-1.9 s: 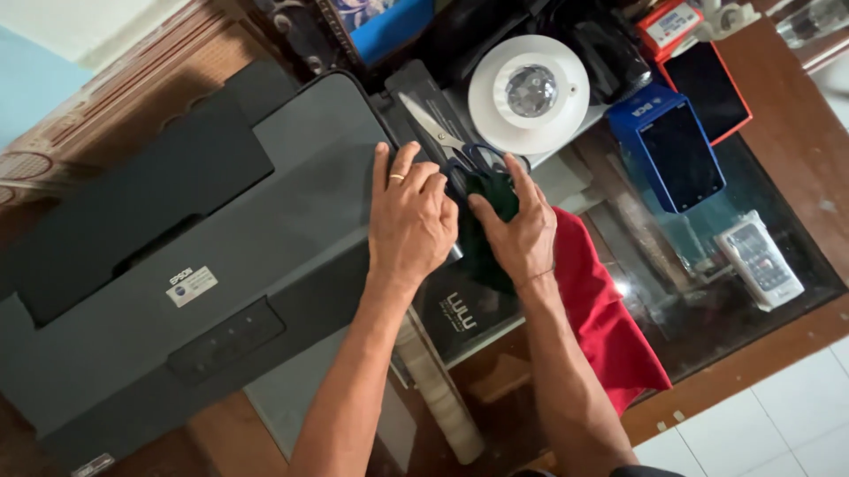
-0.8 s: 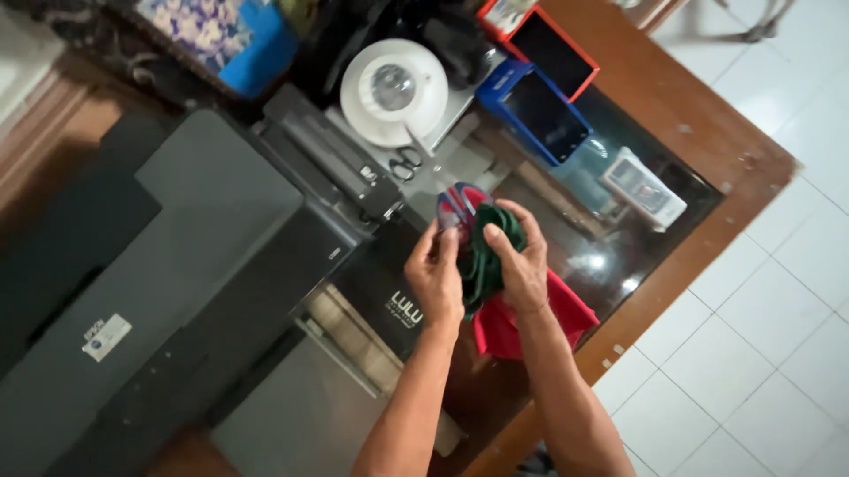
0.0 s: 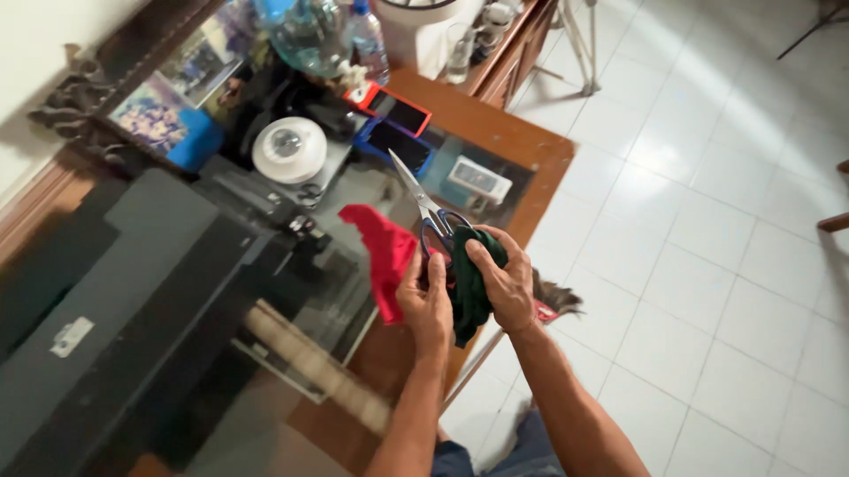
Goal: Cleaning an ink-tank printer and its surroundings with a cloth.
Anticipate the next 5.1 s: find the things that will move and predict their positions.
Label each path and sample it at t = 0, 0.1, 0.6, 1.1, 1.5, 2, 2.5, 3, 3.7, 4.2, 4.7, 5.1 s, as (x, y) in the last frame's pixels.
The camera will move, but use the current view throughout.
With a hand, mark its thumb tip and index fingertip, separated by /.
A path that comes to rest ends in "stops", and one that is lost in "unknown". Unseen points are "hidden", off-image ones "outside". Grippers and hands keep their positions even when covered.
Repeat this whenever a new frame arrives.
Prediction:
dark green cloth: (471, 281) (519, 277) (819, 266) (761, 87) outside outside outside outside outside (620, 94) (563, 240) (502, 265)
large blue-handled scissors: (430, 212) (481, 200) (813, 179) (728, 15) outside outside outside outside hidden hidden hidden hidden
left hand: (436, 255)/(430, 237) (487, 251)/(473, 228) (786, 237)/(754, 205) (721, 72)/(693, 55) outside outside outside outside outside (645, 102)/(606, 119) (608, 235)/(549, 260) (521, 270)/(471, 274)
right hand: (470, 244)/(470, 232) (521, 238)/(518, 223) (837, 225)/(831, 208) (758, 51)/(757, 35) outside outside outside outside outside (596, 66)/(583, 64) (539, 205)/(504, 198) (477, 236)/(459, 239)

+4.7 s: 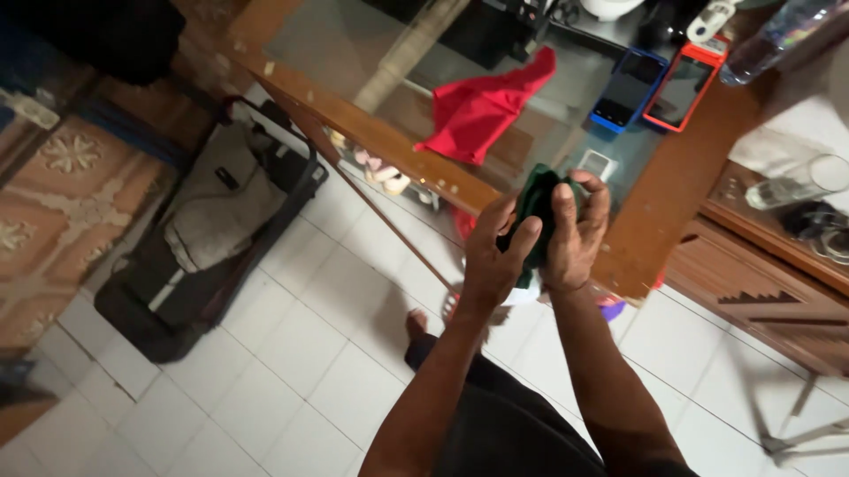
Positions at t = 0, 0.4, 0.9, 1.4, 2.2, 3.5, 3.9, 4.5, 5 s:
dark green cloth: (533, 219) (520, 189) (500, 179) (514, 159) (524, 175) (638, 474) outside outside outside
small black scissors: (600, 107) (600, 107) (600, 107) (600, 107) (527, 154) (693, 455) outside outside outside
left hand: (536, 224)/(524, 189) (518, 180)/(519, 159) (500, 158)/(506, 149) (521, 147)/(519, 143) (532, 157)/(528, 150) (651, 447)/(670, 439) outside outside outside
right hand: (564, 189)/(572, 176) (545, 165)/(543, 165) (511, 153)/(517, 171) (523, 138)/(534, 140) (525, 151)/(537, 144) outside outside outside outside

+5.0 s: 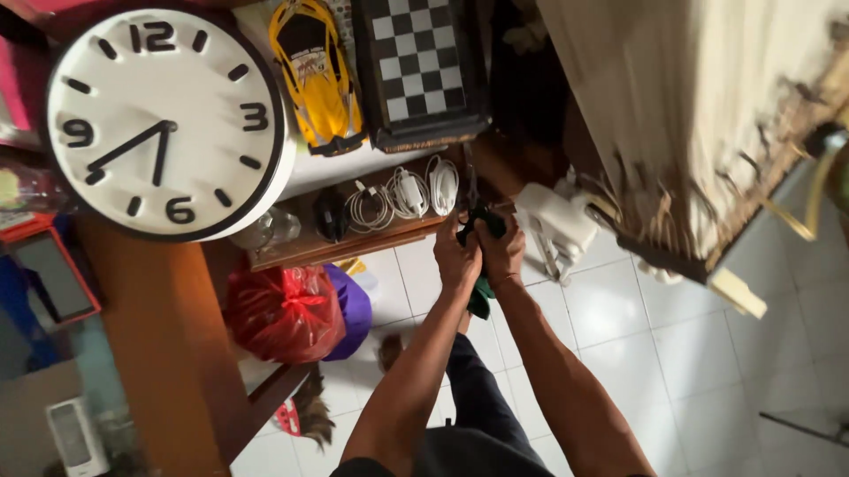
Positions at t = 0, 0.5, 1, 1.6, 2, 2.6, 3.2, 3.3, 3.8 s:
dark green cloth: (483, 254) (474, 244) (460, 252) outside outside outside outside outside outside
left hand: (471, 231)/(458, 210) (470, 233)/(455, 211) (449, 269)/(417, 243) unknown
right hand: (477, 221)/(491, 212) (474, 223)/(493, 206) (455, 257)/(462, 240) outside unknown

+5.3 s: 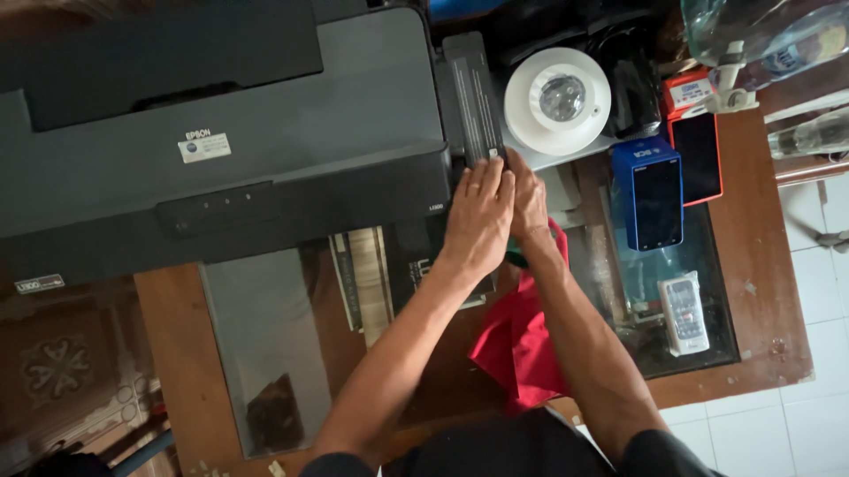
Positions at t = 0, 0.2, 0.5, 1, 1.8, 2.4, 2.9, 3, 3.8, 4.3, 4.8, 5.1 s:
dark green cloth: (512, 252) (476, 255) (476, 255) (476, 255) (492, 274) (485, 296) (486, 303) (492, 299) (480, 262) stops
black external ink tank: (475, 106) (475, 106) (476, 118) (485, 134) (541, 136) (547, 197) (529, 189) (534, 186) (513, 187) (513, 187) (453, 174) (456, 175)
black Epson printer: (206, 143) (206, 143) (206, 143) (206, 143) (206, 143) (206, 143) (206, 143) (206, 143) (206, 143) (295, 136) (222, 156) (228, 160)
left hand: (502, 204)/(505, 170) (508, 135)/(501, 97) (504, 85)/(493, 36) (500, 79)/(482, 36) (579, 63)/(554, 11) (604, 161)/(591, 104) (574, 176)/(556, 126) (578, 172)/(558, 116) (475, 271)/(465, 246) (344, 232)/(329, 210) (365, 241)/(336, 185) (374, 252)/(348, 193)
right hand: (492, 176)/(507, 149) (502, 190)/(508, 185) (496, 212)/(525, 174) (493, 197)/(522, 165) (573, 197)/(527, 196) (559, 254)/(521, 246) (531, 251)/(509, 257) (534, 248)/(509, 250) (506, 289)/(504, 273) (476, 212)/(509, 207) (424, 207)/(444, 201) (426, 215)/(438, 209)

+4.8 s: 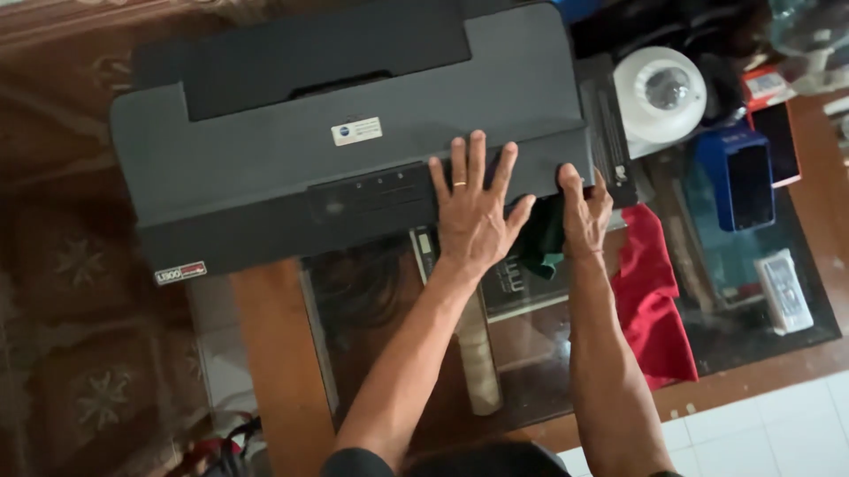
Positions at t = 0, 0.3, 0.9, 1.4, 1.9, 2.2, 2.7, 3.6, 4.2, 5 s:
dark green cloth: (541, 238) (541, 238) (541, 238) (504, 218) (399, 216) (389, 222) (390, 226) (446, 289) (495, 171) (564, 131)
black external ink tank: (606, 130) (609, 132) (620, 119) (585, 136) (585, 136) (585, 136) (585, 136) hidden hidden hidden
black Epson printer: (356, 133) (364, 135) (373, 142) (351, 146) (351, 146) (351, 146) (352, 147) (402, 232) (402, 270) (422, 217)
left hand: (532, 200)/(510, 142) (527, 214)/(516, 151) (525, 252)/(520, 190) (430, 220)/(421, 193) (259, 211)/(236, 197) (226, 198)/(169, 189) (222, 185)/(180, 192) (313, 283)/(270, 257) (338, 252)/(306, 228) (383, 240)/(348, 191)
right hand: (568, 168)/(572, 165) (576, 174)/(572, 172) (575, 220)/(579, 215) (435, 219)/(457, 186) (243, 205)/(248, 179) (197, 199)/(203, 177) (204, 200)/(203, 180) (351, 223)/(350, 208) (375, 176)/(382, 123) (442, 150)/(463, 113)

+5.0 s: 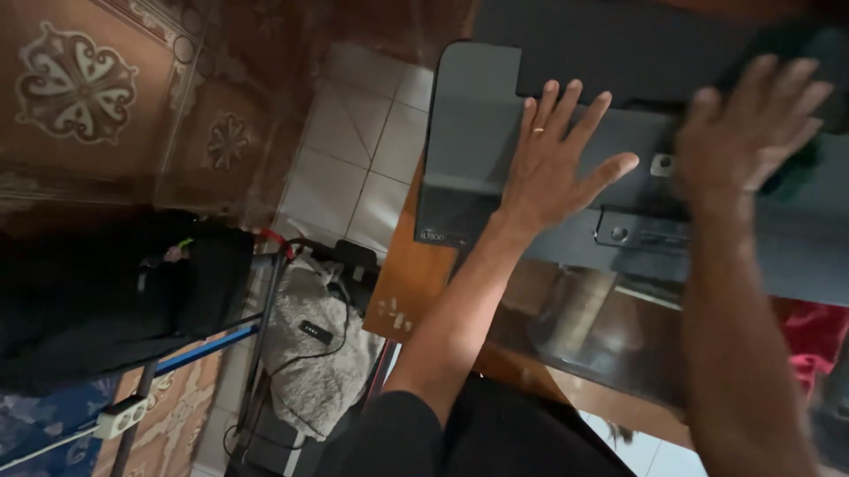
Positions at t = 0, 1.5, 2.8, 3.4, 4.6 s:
dark green cloth: (776, 126) (625, 173) (562, 176) (522, 41) (539, 24)
left hand: (628, 168)/(603, 96) (570, 209)/(550, 141) (534, 203)/(521, 147) (487, 85)/(520, 1) (509, 57)/(541, 24)
right hand: (711, 93)/(769, 58) (566, 173)/(586, 137) (504, 178)/(530, 137) (459, 51)/(503, 16) outside

